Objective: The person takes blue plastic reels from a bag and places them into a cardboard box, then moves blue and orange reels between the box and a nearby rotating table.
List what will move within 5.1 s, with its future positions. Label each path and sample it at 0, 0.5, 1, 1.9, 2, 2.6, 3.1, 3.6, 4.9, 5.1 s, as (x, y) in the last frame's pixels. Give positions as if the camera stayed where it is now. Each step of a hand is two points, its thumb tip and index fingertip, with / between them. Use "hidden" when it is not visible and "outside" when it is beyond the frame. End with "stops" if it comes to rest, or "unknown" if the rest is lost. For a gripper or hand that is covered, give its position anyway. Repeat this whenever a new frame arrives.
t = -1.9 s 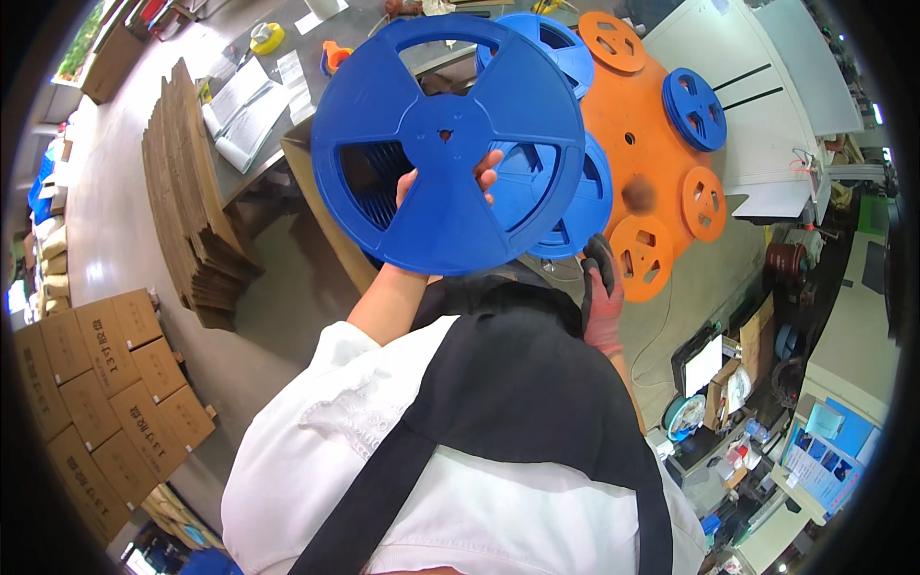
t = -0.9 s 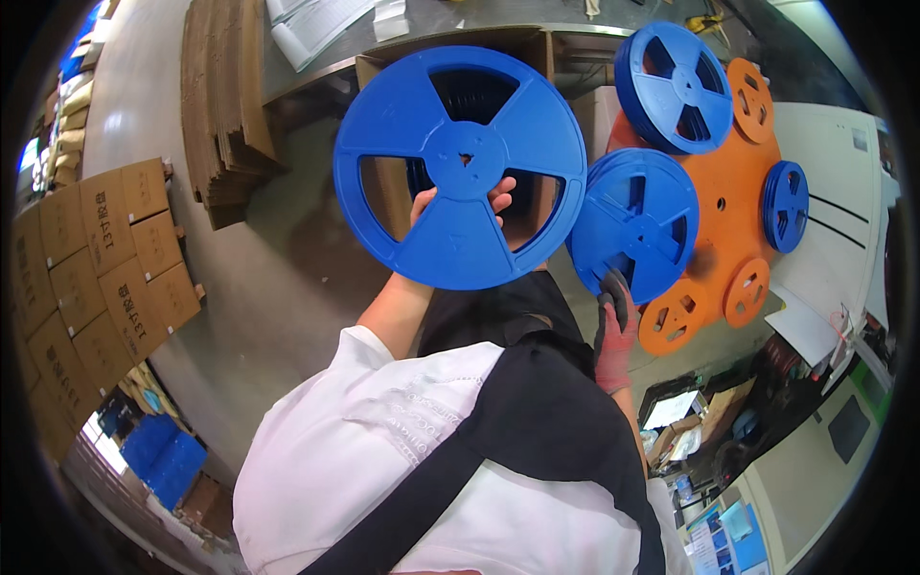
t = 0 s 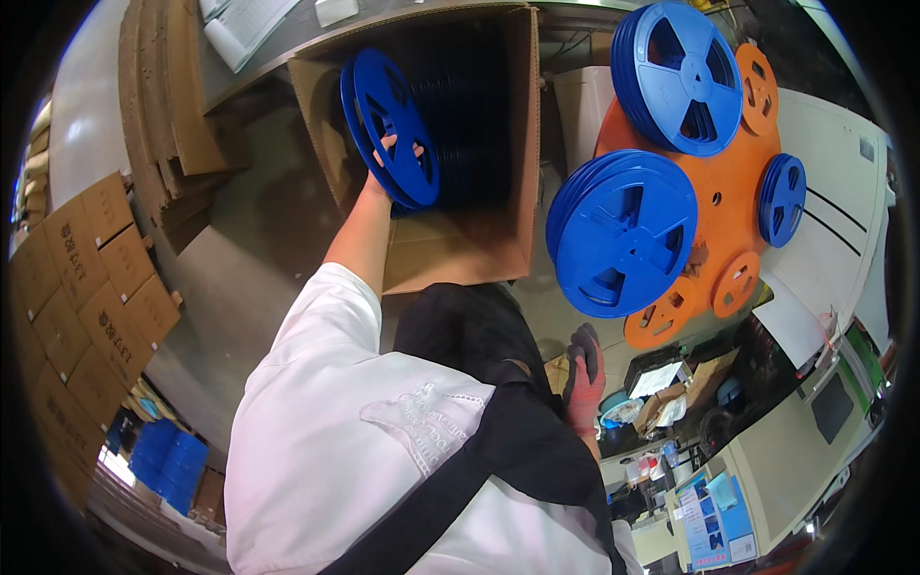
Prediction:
large blue plastic reel: (630, 241) (630, 241) (628, 241) (665, 381) (667, 387) (655, 389) (664, 415) (676, 431) (751, 381) (753, 374)
left hand: (392, 137)/(406, 135) (401, 170)/(396, 179) (567, 221)/(564, 175) (571, 252)/(577, 260) (574, 257)/(580, 264) (561, 260)/(585, 243) (673, 453)/(709, 454) (720, 348)/(738, 300) (657, 384)/(653, 304) (649, 398)/(657, 339)
right hand: (580, 357)/(585, 332) (588, 338)/(599, 319) (608, 305)/(607, 303) (695, 431)/(696, 407) (701, 435)/(704, 409) (671, 420)/(698, 400) (652, 429)/(672, 424) (669, 455)/(687, 450) (712, 425)/(720, 397) (699, 426)/(715, 402)

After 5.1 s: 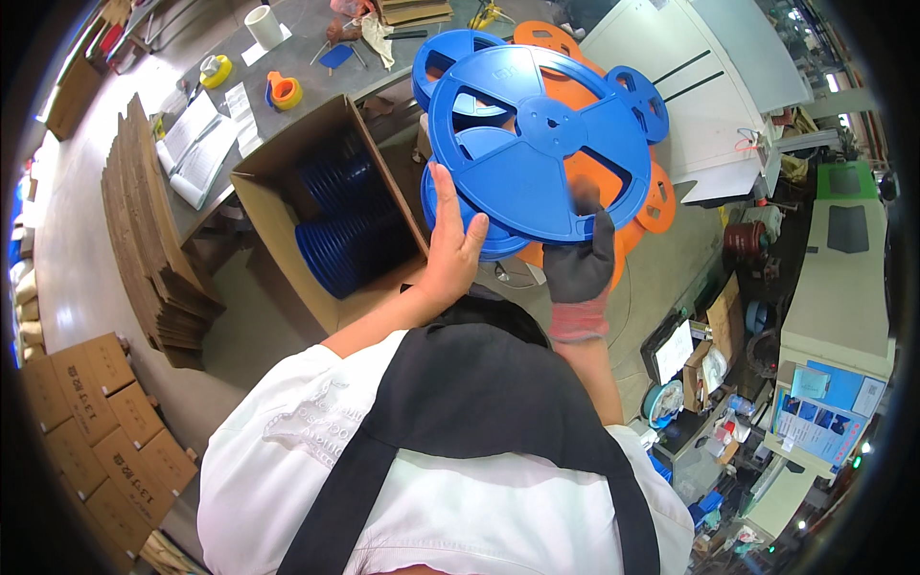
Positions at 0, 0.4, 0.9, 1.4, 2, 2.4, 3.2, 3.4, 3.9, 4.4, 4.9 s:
large blue plastic reel: (548, 134) (539, 135) (542, 134) (527, 133) (387, 154) (369, 165) (320, 193) (302, 231) (305, 214) hidden hidden
large blue plastic reel: (479, 187) (479, 187) (479, 187) (479, 187) (479, 187) (479, 187) (479, 187) (479, 187) (479, 187) (479, 187) (443, 101)
left hand: (485, 214)/(439, 167) (513, 270)/(518, 217) (482, 253)/(489, 209) (432, 189)/(409, 145) (426, 190)/(425, 157) (359, 199)/(411, 182) (316, 216)/(346, 193) (313, 239)/(320, 231) (309, 218)/(314, 216) (326, 251)/(328, 259) (440, 189)/(427, 169)
right hand: (578, 220)/(581, 198) (582, 214)/(567, 194) (550, 225)/(564, 206) (574, 233)/(570, 207) (470, 307)/(471, 275) (523, 269)/(539, 225) (497, 259)/(500, 235) (486, 275)/(491, 255) (482, 295)/(486, 275) (499, 274)/(507, 261) (540, 230)/(551, 233)

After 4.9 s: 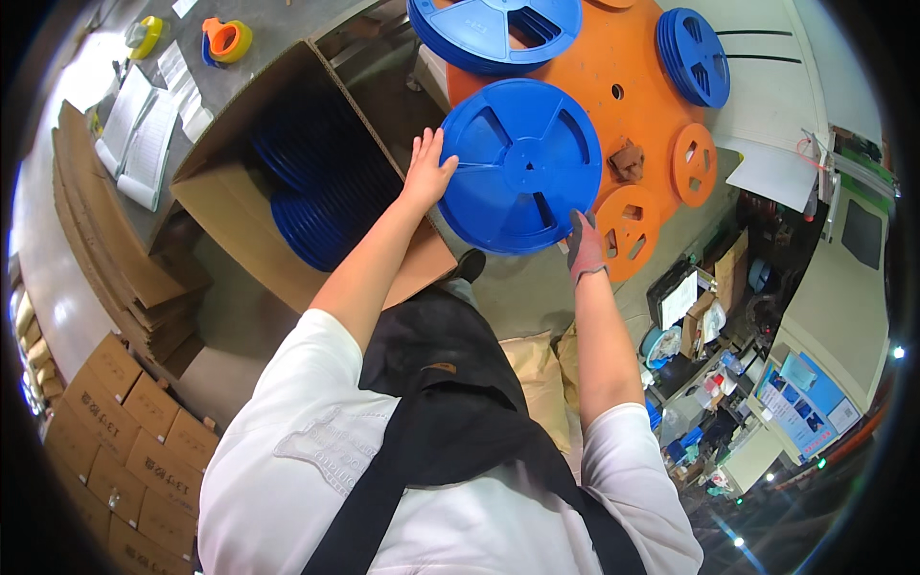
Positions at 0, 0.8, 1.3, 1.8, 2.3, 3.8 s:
large blue plastic reel: (525, 167) (549, 262) (595, 314) (581, 476) (618, 512) (670, 358)
left hand: (452, 159)/(433, 128) (385, 207)/(389, 178) (369, 213)/(388, 176) (357, 197)/(411, 76) (566, 331)/(600, 291) (416, 251)/(452, 184)
right hand: (575, 209)/(585, 206) (618, 282)/(624, 260) (676, 294)/(657, 269) (581, 376)/(608, 359) (596, 407)/(621, 391) (709, 339)/(692, 306)

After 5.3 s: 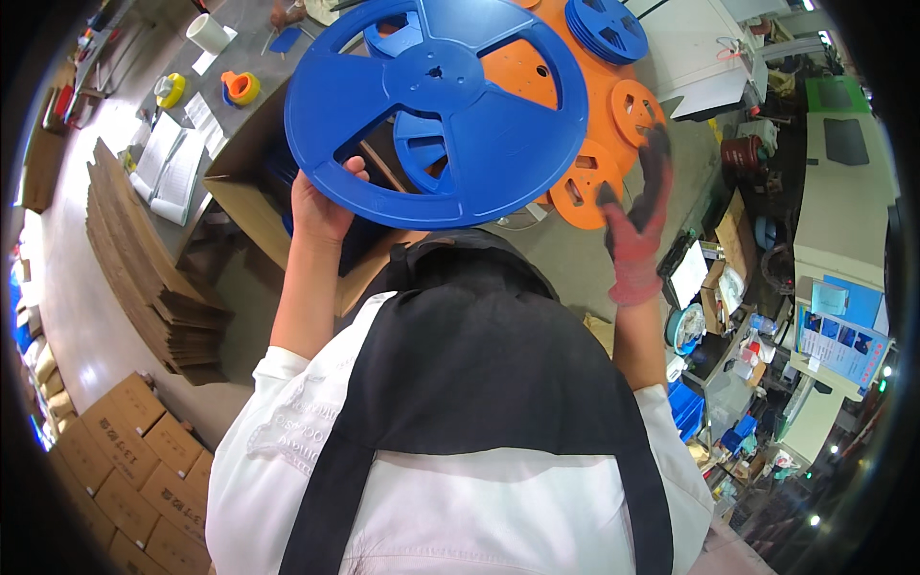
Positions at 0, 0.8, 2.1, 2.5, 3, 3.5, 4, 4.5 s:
large blue plastic reel: (436, 86) (430, 111) (489, 98) (484, 95) (469, 97) (450, 95) (437, 93) (377, 106)
left hand: (314, 156)/(329, 153) (307, 132)/(319, 116) (392, 226)/(407, 211) (319, 186)/(324, 170) (337, 186)/(342, 164) (341, 177)/(346, 156) (365, 163)/(362, 135) (349, 133)/(414, 105)
right hand: (600, 194)/(644, 134) (574, 140)/(533, 152) (599, 162)/(575, 164) (594, 156)/(570, 158) (594, 148)/(558, 151) (589, 148)/(552, 156) (576, 135)/(536, 144) (522, 190)/(527, 140)

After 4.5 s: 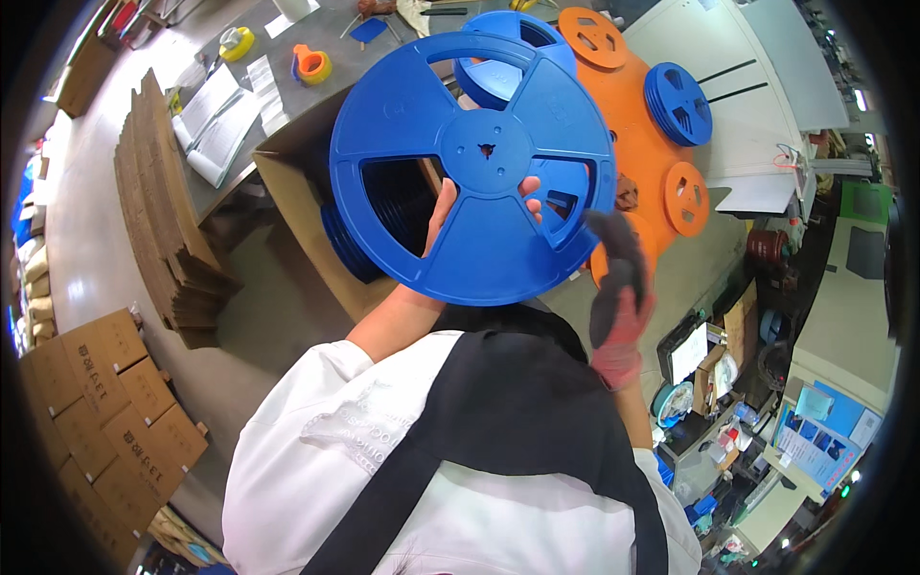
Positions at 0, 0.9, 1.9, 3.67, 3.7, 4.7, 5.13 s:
large blue plastic reel: (482, 157) (404, 186) (318, 213) hidden hidden hidden hidden
large blue plastic reel: (546, 194) (546, 194) (546, 194) (538, 205) (543, 205) (616, 245) (612, 220)
left hand: (448, 177)/(517, 166) (378, 199)/(429, 180) (319, 213)/(334, 214) (452, 213)/(446, 192) (451, 213)/(446, 192) (611, 156)/(606, 146) (462, 89)/(498, 104)
right hand: (604, 292)/(617, 241) (579, 227)/(558, 212) (513, 229)/(500, 223) (611, 236)/(608, 226) (615, 236)/(609, 225) (636, 303)/(650, 287) (702, 344)/(691, 319)

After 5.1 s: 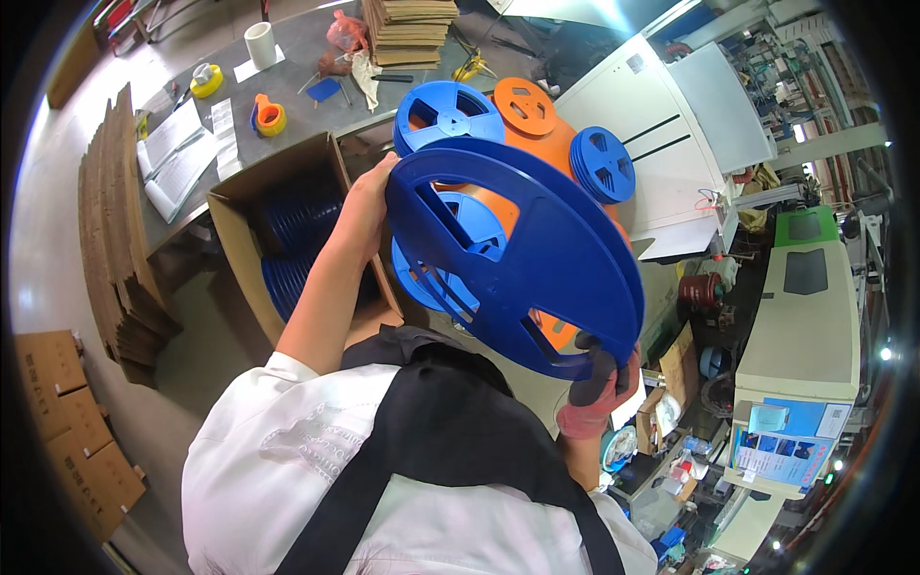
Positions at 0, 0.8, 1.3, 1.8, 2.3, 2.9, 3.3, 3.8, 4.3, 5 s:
large blue plastic reel: (510, 259) (537, 268) (537, 225) (502, 215) (489, 199) (412, 205) (396, 221) (397, 224) (395, 223) (367, 225)
left hand: (393, 153)/(422, 167) (439, 191)/(472, 188) (404, 172)/(426, 157) (378, 200)/(402, 188) (387, 231)/(413, 217) (431, 251)/(427, 215) (375, 244)/(427, 234) (367, 241)/(421, 231) (366, 230)/(418, 223) (334, 245)/(393, 241)
right hand: (608, 361)/(598, 344) (580, 332)/(584, 319) (587, 308)/(568, 306) (573, 286)/(551, 287) (552, 277)/(533, 261) (410, 368)/(418, 300) (536, 342)/(536, 298) (514, 303)/(512, 276) (496, 322)/(493, 292) (481, 318)/(479, 294)

